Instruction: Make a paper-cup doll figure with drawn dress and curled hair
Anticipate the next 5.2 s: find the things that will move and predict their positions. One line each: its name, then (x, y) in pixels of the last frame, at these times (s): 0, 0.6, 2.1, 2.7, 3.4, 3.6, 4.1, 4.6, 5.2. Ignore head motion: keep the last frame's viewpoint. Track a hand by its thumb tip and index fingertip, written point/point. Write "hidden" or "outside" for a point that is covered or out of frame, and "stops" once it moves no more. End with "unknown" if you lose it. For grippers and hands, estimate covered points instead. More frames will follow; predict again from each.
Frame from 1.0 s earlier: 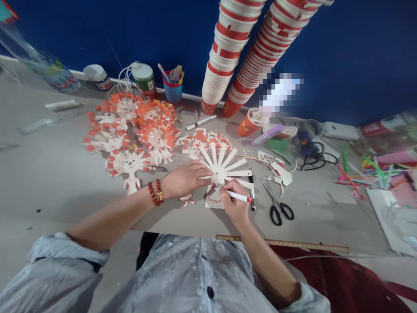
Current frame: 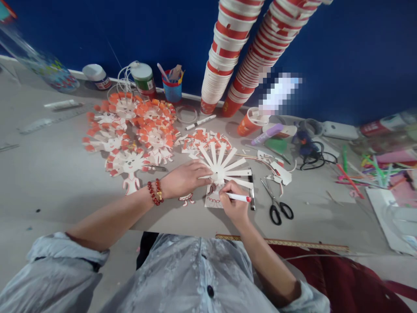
white marker with red end: (237, 197) (236, 197) (233, 197) (250, 200) (254, 200) (252, 195) (249, 195) stops
left hand: (201, 182)/(212, 183) (202, 181)/(212, 183) (202, 181)/(212, 183) (203, 186)/(213, 185) (217, 210)/(225, 207) (216, 208)/(224, 203) stops
right hand: (223, 192)/(224, 197) (222, 194)/(223, 199) (220, 196)/(220, 200) (236, 192)/(236, 192) (240, 194)/(241, 196) (239, 191)/(239, 195) (236, 190)/(234, 192) stops

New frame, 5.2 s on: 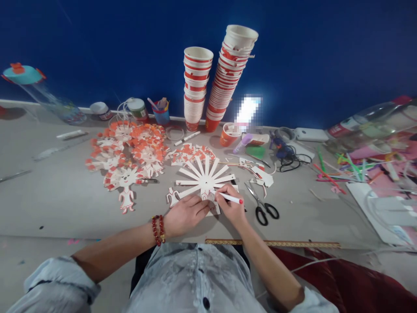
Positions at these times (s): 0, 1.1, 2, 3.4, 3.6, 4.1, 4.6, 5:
right hand: (217, 193)/(218, 196) (219, 194)/(219, 197) (220, 194)/(221, 197) (223, 196)/(223, 201) stops

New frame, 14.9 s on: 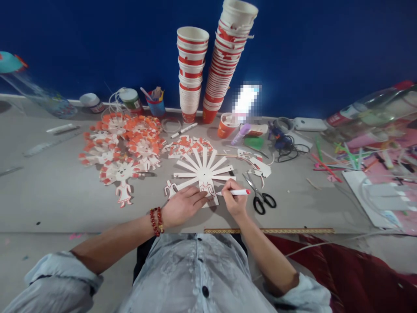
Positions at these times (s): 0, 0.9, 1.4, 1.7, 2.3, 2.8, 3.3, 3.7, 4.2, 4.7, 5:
white marker with red end: (237, 192) (242, 207) (226, 203) (223, 203) (222, 204) (223, 204) (225, 204) (234, 204) (230, 217) (227, 215) (225, 214)
left hand: (201, 204)/(209, 198) (192, 219)/(201, 215) (195, 219)/(204, 213) stops
right hand: (225, 189)/(226, 196) (227, 202)/(228, 203) (212, 200)/(214, 204) (210, 201)/(212, 204) (208, 200)/(211, 204) (209, 201)/(212, 205) (211, 201)/(214, 206) (219, 200)/(219, 206) (215, 207)/(216, 211) (213, 208)/(212, 209) (212, 208)/(212, 209)

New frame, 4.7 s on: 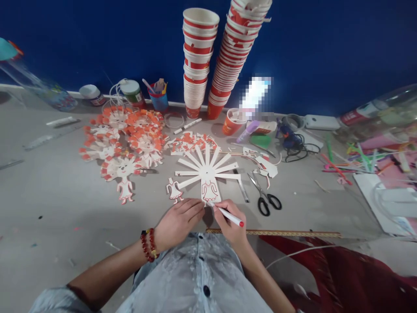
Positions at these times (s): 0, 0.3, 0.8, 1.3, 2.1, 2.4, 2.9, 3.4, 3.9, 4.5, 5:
white marker with red end: (231, 217) (229, 216) (232, 216) (233, 217) (236, 218) (236, 216) (237, 216) (236, 214) (239, 218) (232, 216) (232, 216)
right hand: (216, 208)/(215, 210) (216, 208)/(215, 209) (218, 208)/(217, 210) (220, 207)/(219, 210) (222, 206)/(222, 209) (224, 206)/(223, 210) (225, 204)/(224, 209) (225, 203)/(224, 206) (224, 207)/(223, 210) (217, 207)/(218, 210) (217, 206)/(217, 210)

